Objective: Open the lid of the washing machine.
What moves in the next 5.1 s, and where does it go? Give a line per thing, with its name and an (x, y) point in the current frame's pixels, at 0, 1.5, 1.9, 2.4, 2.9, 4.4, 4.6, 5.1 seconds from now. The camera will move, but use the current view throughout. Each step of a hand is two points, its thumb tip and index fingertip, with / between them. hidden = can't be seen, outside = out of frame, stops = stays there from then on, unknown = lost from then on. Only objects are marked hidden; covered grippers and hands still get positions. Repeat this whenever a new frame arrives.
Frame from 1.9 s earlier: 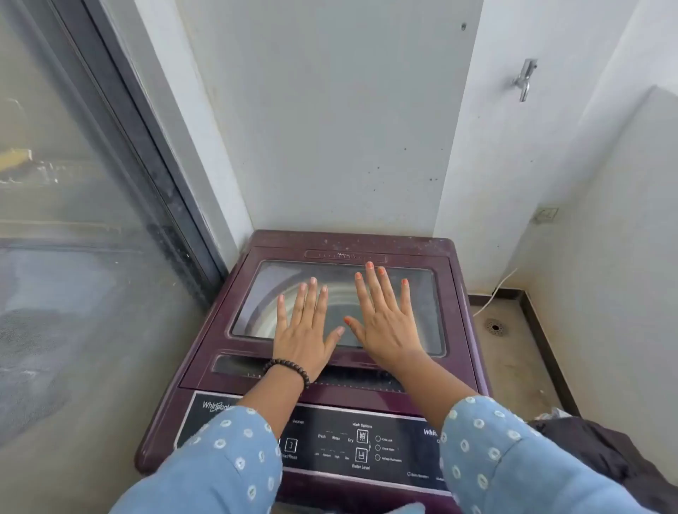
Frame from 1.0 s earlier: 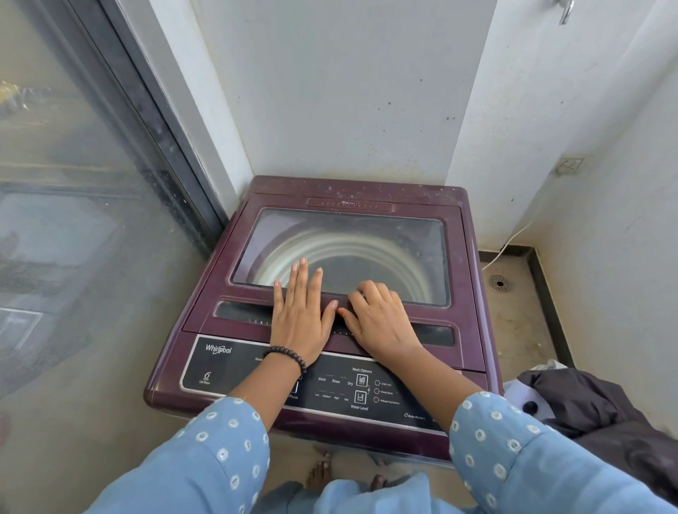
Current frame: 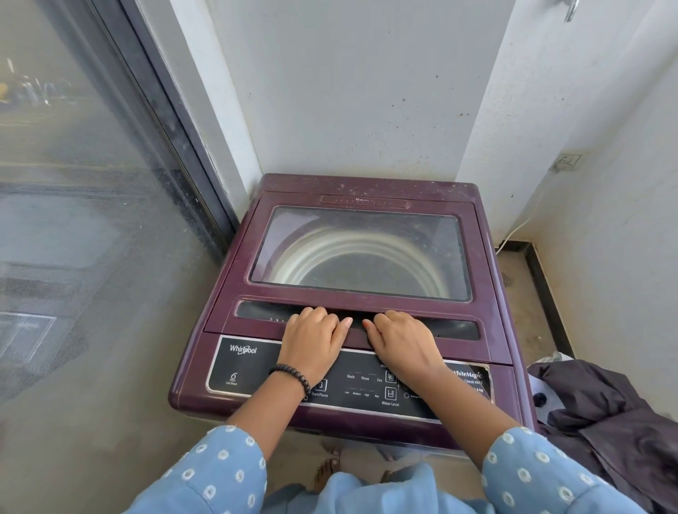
maroon washing machine lid with glass window: (360, 263) (368, 181) (371, 145) (371, 128) (371, 125) (371, 129) stops
left hand: (345, 317)/(330, 341) (353, 153)/(349, 112) (376, 108)/(353, 36) (372, 78)/(367, 9) (372, 69)/(364, 21) (372, 66)/(363, 21) (374, 67)/(362, 18) (374, 92)/(358, 44)
right hand: (367, 320)/(383, 340) (386, 161)/(387, 141) (394, 87)/(394, 64) (399, 52)/(402, 18) (400, 31)/(400, 16) (391, 56)/(402, 18) (387, 63)/(403, 17) (380, 81)/(401, 32)

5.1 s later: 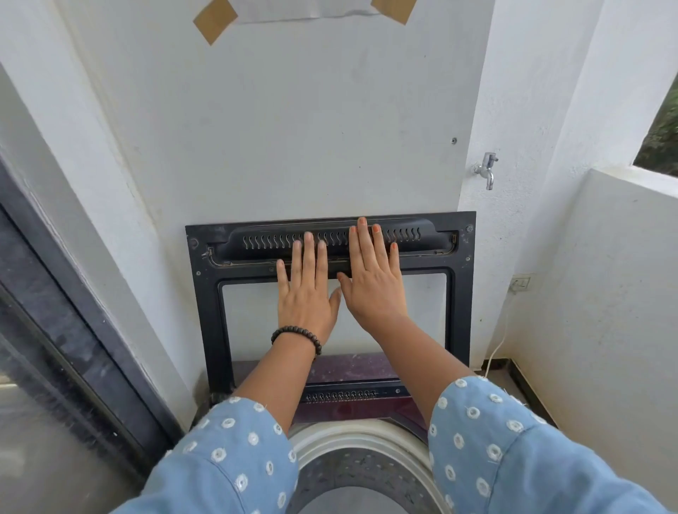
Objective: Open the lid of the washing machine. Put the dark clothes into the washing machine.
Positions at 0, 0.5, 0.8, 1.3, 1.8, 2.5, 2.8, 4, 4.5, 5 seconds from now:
left hand: (338, 281)/(315, 240) (339, 398)/(320, 352) (339, 466)/(315, 414) outside outside/(375, 496) outside/(567, 484) outside outside outside outside
right hand: (343, 270)/(358, 227) (348, 403)/(365, 364) (349, 465)/(363, 416) outside/(374, 513) outside/(420, 494) outside/(607, 497) outside outside outside outside

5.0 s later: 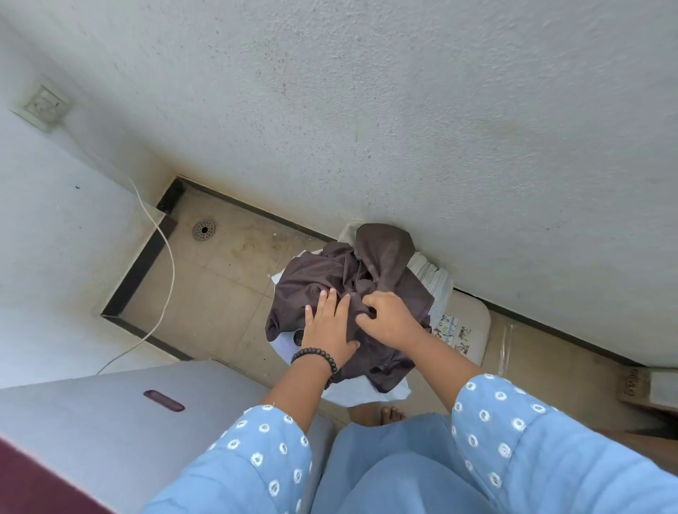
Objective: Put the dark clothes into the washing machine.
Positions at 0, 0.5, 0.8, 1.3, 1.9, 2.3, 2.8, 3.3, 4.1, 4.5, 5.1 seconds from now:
dark brown curtain with white eyelet band: (350, 302) (356, 330) (362, 347) (351, 387) (347, 406) (282, 369) (388, 432) (363, 494) outside outside (208, 490)
left hand: (358, 336)/(346, 287) (353, 295)/(358, 295) (352, 298)/(361, 292) (320, 433)/(261, 311) (89, 411)/(104, 465) unknown
right hand: (362, 315)/(376, 318) (359, 333)/(389, 267) (353, 373)/(369, 285) (371, 328)/(380, 368) (354, 369)/(338, 364) (487, 303)/(483, 319) (569, 257)/(539, 174) outside outside outside (243, 477)/(239, 487)

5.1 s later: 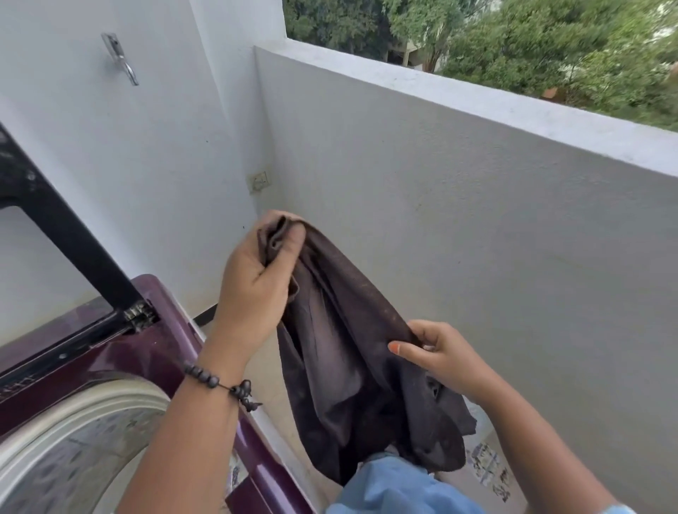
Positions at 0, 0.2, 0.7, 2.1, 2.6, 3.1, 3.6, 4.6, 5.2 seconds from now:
dark brown curtain with white eyelet band: (355, 360) (350, 349) (386, 373) (376, 360) (316, 337) (365, 362) (334, 343) (360, 392) (354, 331)
left hand: (301, 225)/(314, 231) (251, 208)/(286, 229) (403, 286)/(386, 252) (371, 279)/(340, 280) (221, 226)/(212, 206) (365, 265)/(350, 237) (294, 239)/(296, 255) (354, 359)/(342, 259) (302, 300)/(303, 243)
right hand: (389, 345)/(386, 348) (422, 331)/(419, 339) (378, 271)/(358, 263) (378, 260)/(380, 264) (405, 365)/(404, 368) (357, 282)/(352, 240) (308, 389)/(367, 254) (353, 324)/(332, 283) (377, 319)/(363, 308)

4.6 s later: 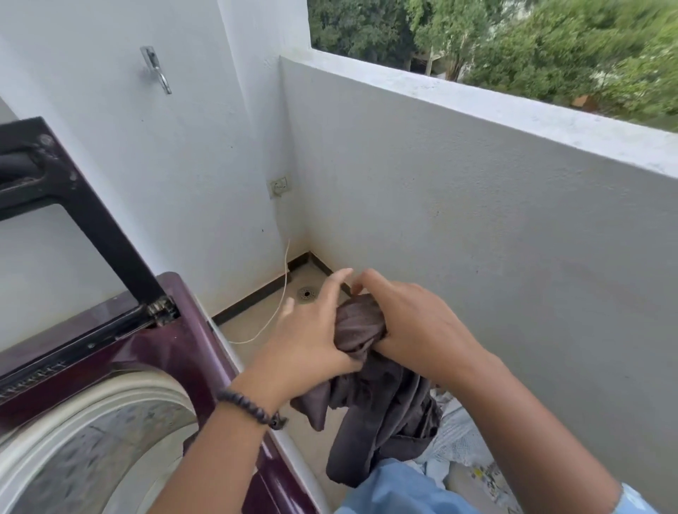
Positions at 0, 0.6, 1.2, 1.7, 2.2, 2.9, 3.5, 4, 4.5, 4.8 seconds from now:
dark brown curtain with white eyelet band: (373, 392) (369, 333) (329, 326) (377, 328) (404, 350) (444, 263) (497, 289) (458, 236) (450, 222) (449, 233)
left hand: (368, 360)/(360, 264) (321, 301)/(323, 247) (261, 239)/(259, 223) (334, 289)/(324, 269) (407, 352)/(372, 208) (396, 204)/(397, 171) (482, 282)/(468, 124) (419, 172)/(424, 137) (385, 134)/(429, 125) (408, 192)/(398, 184)
right hand: (369, 326)/(349, 286) (392, 323)/(379, 312) (335, 365)/(347, 282) (385, 309)/(384, 269) (398, 326)/(373, 259) (448, 279)/(444, 249) (482, 229)/(486, 227) (503, 239)/(468, 177) (482, 247)/(447, 203) (478, 224)/(469, 198)

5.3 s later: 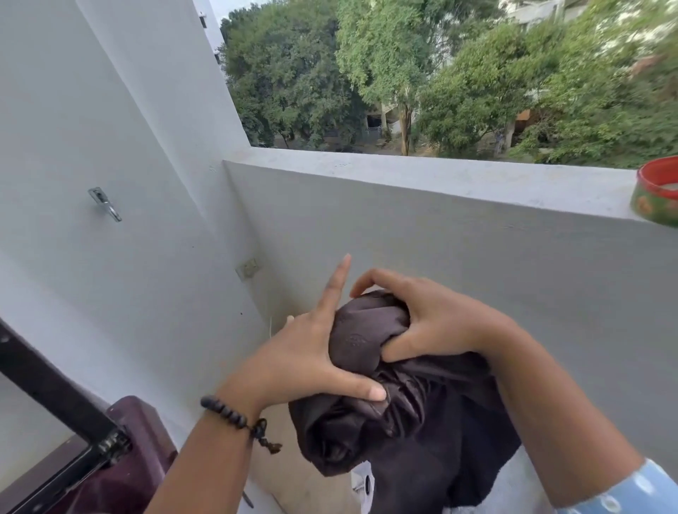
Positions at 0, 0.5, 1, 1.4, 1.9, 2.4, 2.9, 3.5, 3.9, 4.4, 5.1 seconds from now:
dark brown curtain with white eyelet band: (387, 397) (372, 412) (363, 353) (338, 308) (378, 344) (359, 322) (376, 326) (373, 355) (382, 377) (360, 353) (333, 310)
left hand: (395, 398)/(354, 247) (349, 381)/(353, 299) (338, 298)/(333, 260) (273, 251)/(258, 231) (365, 360)/(287, 228) (345, 290)/(299, 227) (341, 301)/(294, 250) (361, 336)/(367, 257) (340, 320)/(342, 261) (316, 310)/(320, 261) (269, 265)/(271, 257)
right hand: (382, 351)/(350, 298) (400, 350)/(385, 324) (376, 309)/(372, 260) (352, 363)/(362, 285) (390, 299)/(363, 262) (387, 332)/(381, 236) (406, 308)/(399, 267) (386, 348)/(363, 259) (414, 377)/(377, 308) (435, 323)/(419, 304) (377, 339)/(399, 255)

